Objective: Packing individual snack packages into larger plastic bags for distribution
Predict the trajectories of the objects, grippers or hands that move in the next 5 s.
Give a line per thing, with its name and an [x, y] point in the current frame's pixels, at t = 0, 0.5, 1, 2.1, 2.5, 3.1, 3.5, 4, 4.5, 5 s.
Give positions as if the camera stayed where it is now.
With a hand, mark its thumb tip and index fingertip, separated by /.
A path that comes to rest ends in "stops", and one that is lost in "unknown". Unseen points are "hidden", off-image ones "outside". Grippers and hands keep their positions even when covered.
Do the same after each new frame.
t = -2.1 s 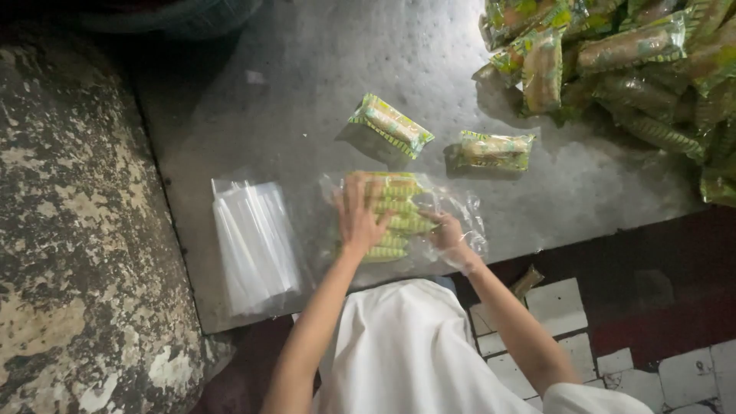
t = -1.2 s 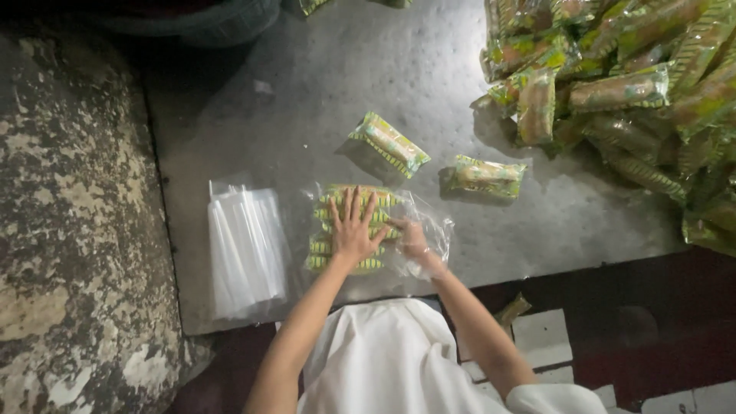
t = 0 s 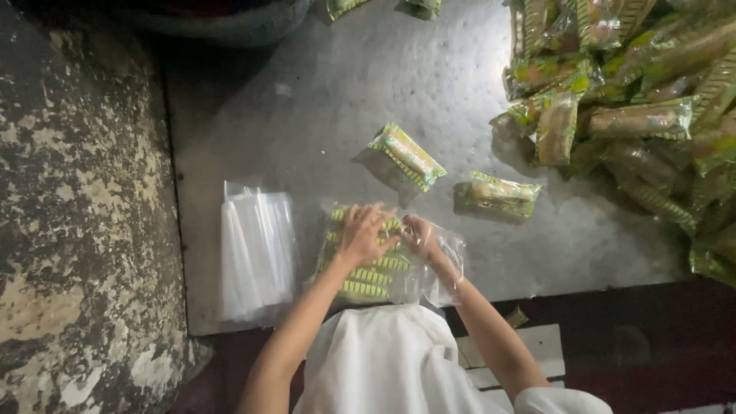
clear plastic bag of snack packs: [382, 256] [391, 256] [392, 253] [387, 253] [387, 256] [393, 262] [406, 258] [401, 255] [380, 250] [365, 236]
left hand: [401, 237]/[397, 207] [393, 220]/[380, 200] [396, 255]/[387, 220] [395, 256]/[384, 218] [372, 245]/[357, 217] [373, 255]/[358, 223] [392, 257]/[387, 222] [387, 256]/[383, 221] [386, 250]/[383, 215] [366, 222]/[357, 193]
right hand: [396, 232]/[401, 229] [397, 230]/[404, 229] [405, 262]/[402, 246] [388, 254]/[386, 242] [388, 261]/[393, 248] [410, 257]/[408, 277] [419, 258]/[422, 246] [398, 264]/[400, 249] [381, 256]/[385, 243] [465, 269]/[466, 263]

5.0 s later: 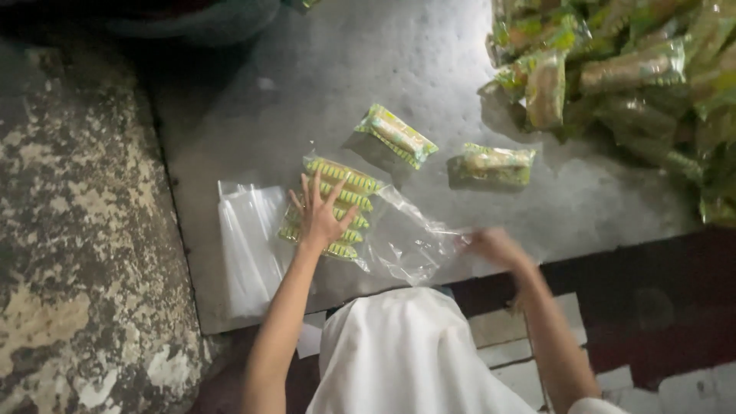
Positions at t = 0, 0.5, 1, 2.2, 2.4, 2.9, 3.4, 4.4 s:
green wrapped snack pack: [497, 163] [448, 180] [403, 204] [447, 199] [431, 218] [432, 223] [440, 227] [420, 249]
green wrapped snack pack: [397, 136] [397, 136] [397, 136] [417, 173] [444, 205] [442, 208] [444, 212] [431, 227]
green wrapped snack pack: [545, 90] [545, 90] [545, 90] [545, 90] [545, 90] [545, 90] [506, 112] [409, 196]
green and yellow wrapped snack pack: [513, 76] [513, 76] [513, 76] [513, 76] [513, 76] [513, 76] [497, 67] [431, 125]
left hand: [357, 208]/[346, 179] [437, 190]/[403, 156] [386, 194]/[357, 187] [398, 176]/[416, 164] [413, 210]/[433, 196] [508, 147]/[489, 108] [504, 121]/[470, 101] [374, 181]/[391, 180]
right hand: [464, 246]/[465, 240] [452, 188]/[476, 178] [514, 225]/[523, 172] [479, 204]/[487, 168] [452, 226]/[455, 186] [477, 219]/[466, 206] [481, 221]/[470, 210] [479, 256]/[469, 203]

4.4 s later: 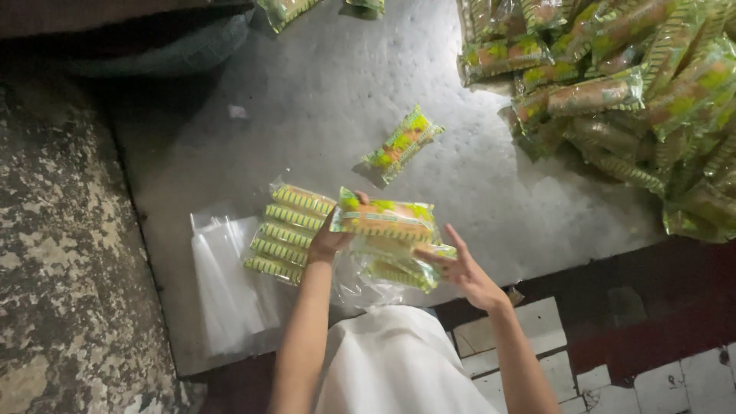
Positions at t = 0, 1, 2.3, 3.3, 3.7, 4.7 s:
clear plastic bag of snack packs: [320, 244] [320, 244] [300, 188] [311, 196] [311, 185] [314, 186]
green wrapped snack pack: [398, 273] [441, 241] [431, 286] [428, 277] [391, 249] hidden
green wrapped snack pack: [408, 250] [449, 213] [439, 272] [446, 271] hidden hidden
green wrapped snack pack: [385, 217] [491, 221] [496, 270] [512, 286] [456, 249] [387, 207]
green and yellow wrapped snack pack: [404, 144] [414, 176] [450, 251] [465, 250] [417, 222] hidden
left hand: [349, 202]/[367, 199] [385, 201]/[399, 168] [319, 178]/[297, 155] [387, 245]/[361, 217] [353, 243]/[340, 236] [358, 265]/[350, 227]
right hand: [456, 279]/[445, 222] [524, 231]/[493, 225] [516, 297]/[488, 273] [532, 322]/[509, 286] [464, 274]/[456, 253] [399, 230]/[396, 219]

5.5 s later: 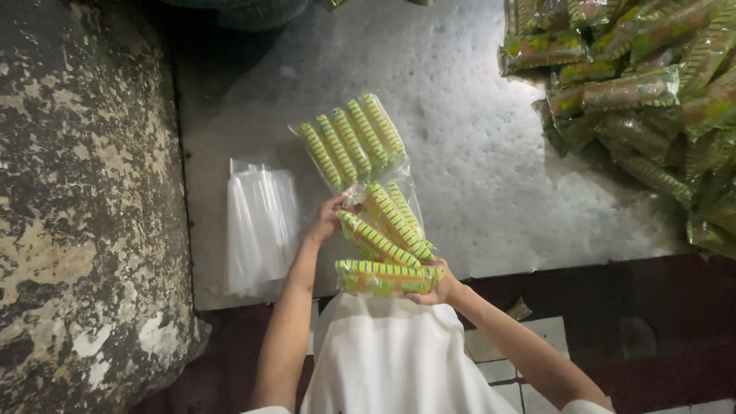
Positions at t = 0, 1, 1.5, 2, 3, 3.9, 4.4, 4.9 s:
clear plastic bag of snack packs: [366, 170] [366, 170] [367, 171] [367, 173] [377, 177] [386, 168] stops
green wrapped snack pack: [389, 277] [412, 236] [404, 236] [384, 245] hidden hidden hidden hidden
left hand: [358, 211]/[354, 192] [358, 233]/[353, 207] [379, 230]/[381, 227] [359, 232]/[360, 223] [447, 250]/[445, 251] [377, 243]/[375, 240] [374, 243]/[369, 236] [376, 239]/[372, 234]
right hand: [404, 295]/[404, 279] [417, 242]/[420, 247] [401, 257]/[410, 251] [386, 274]/[395, 256] [383, 268]/[383, 240] [384, 260]/[384, 233] [397, 275]/[401, 262] [384, 272]/[374, 233]

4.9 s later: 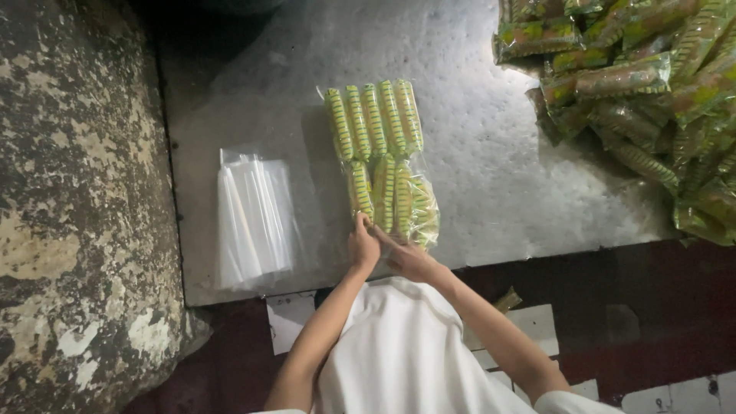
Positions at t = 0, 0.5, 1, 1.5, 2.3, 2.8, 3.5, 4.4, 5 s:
clear plastic bag of snack packs: [383, 161] [383, 155] [378, 147] [377, 141] [370, 137] [372, 138] [372, 143] [367, 176] [358, 180]
green wrapped snack pack: [622, 77] [622, 77] [622, 77] [622, 77] [622, 77] [528, 131] [412, 228] [414, 211] [398, 202]
left hand: [372, 229]/[368, 224] [386, 231]/[382, 229] [404, 246]/[401, 254] [390, 221]/[393, 218] [405, 218]/[393, 211] [389, 220]/[395, 203] [395, 203]/[402, 200] [407, 211]/[406, 164] [405, 208]/[399, 162]
right hand: [382, 262]/[371, 222] [389, 237]/[393, 218] [419, 211]/[421, 204] [392, 214]/[397, 214] [609, 73]/[681, 91] [520, 159]/[545, 151] [408, 253]/[424, 241] [425, 226]/[431, 208] [404, 219]/[413, 196]

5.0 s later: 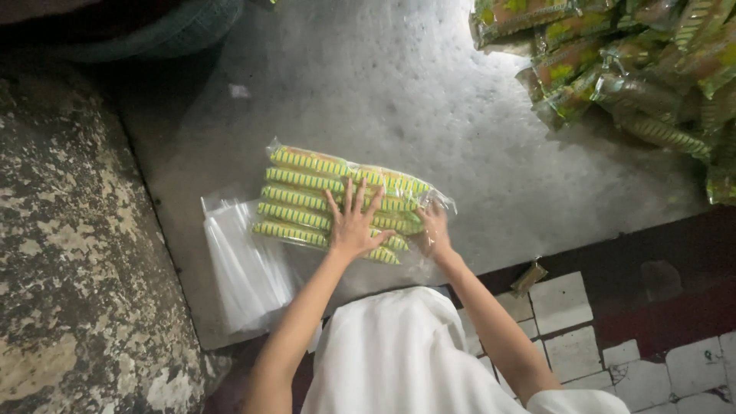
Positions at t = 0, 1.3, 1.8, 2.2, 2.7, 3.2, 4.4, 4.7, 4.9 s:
clear plastic bag of snack packs: [347, 207] [346, 207] [346, 208] [342, 207] [338, 208] [333, 200] [354, 183] [351, 173] [352, 174]
left hand: [398, 234]/[385, 188] [402, 236]/[390, 184] [402, 238]/[390, 186] [402, 238]/[389, 187] [400, 231]/[384, 184] [354, 239]/[313, 253] [362, 231]/[319, 240] [382, 230]/[341, 232] [378, 232]/[345, 238]
right hand: [402, 235]/[410, 210] [410, 217]/[416, 208] [409, 219]/[407, 204] [402, 233]/[400, 223] [395, 226]/[395, 218] [385, 245]/[401, 220] [405, 253]/[405, 247] [382, 242]/[388, 248] [386, 248]/[388, 247]

